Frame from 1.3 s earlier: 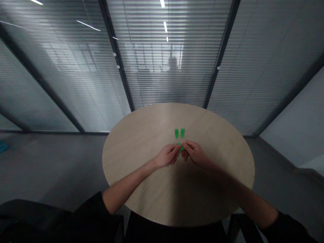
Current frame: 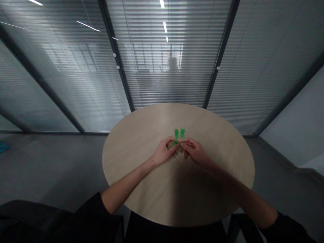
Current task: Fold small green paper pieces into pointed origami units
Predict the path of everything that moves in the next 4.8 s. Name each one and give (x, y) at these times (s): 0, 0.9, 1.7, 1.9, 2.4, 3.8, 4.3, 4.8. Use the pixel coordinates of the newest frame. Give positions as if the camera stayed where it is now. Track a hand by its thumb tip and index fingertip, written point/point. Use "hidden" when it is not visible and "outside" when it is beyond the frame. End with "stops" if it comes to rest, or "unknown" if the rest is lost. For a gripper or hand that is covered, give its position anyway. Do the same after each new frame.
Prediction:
green folded paper piece: (175, 144) (178, 148) (185, 147) (184, 147) (185, 149) (181, 145) stops
left hand: (182, 145)/(179, 145) (181, 144)/(177, 148) (183, 149)/(181, 140) (181, 149)/(183, 142) (183, 152)/(182, 148) (180, 146)/(177, 144) stops
right hand: (181, 143)/(181, 147) (179, 146)/(179, 149) (183, 142)/(180, 144) (182, 143)/(181, 143) (183, 142)/(182, 145) (181, 150)/(178, 142) stops

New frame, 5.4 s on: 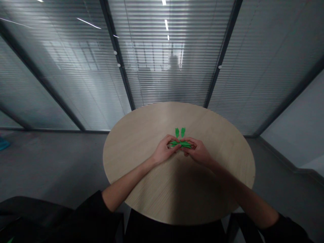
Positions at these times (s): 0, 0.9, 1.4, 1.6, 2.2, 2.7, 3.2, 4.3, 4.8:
right hand: (180, 149)/(180, 143) (180, 151)/(178, 144) (180, 150)/(179, 143) (180, 151)/(179, 143) (180, 150)/(178, 143) (180, 146)/(180, 143) (184, 146)/(183, 144) (184, 144)/(182, 142) (184, 142)/(183, 143)

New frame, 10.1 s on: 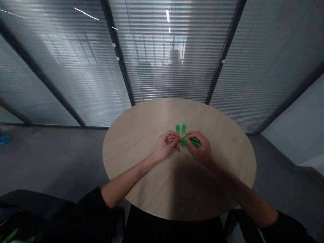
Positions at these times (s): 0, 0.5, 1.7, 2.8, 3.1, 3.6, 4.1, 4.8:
left hand: (182, 139)/(179, 139) (184, 142)/(183, 138) stops

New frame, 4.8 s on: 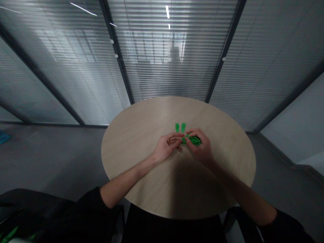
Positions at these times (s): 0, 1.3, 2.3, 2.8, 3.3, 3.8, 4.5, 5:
left hand: (184, 141)/(185, 137) (185, 141)/(183, 137) (185, 141)/(184, 144) (184, 141)/(186, 141) (180, 137)/(185, 136) (184, 141)/(181, 139) (183, 141)/(179, 139) (180, 139)/(177, 138)

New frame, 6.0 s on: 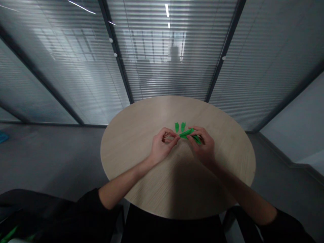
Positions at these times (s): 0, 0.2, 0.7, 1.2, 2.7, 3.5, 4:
left hand: (180, 138)/(174, 136) (180, 138)/(174, 137) (184, 142)/(182, 137) (183, 140)/(184, 140) stops

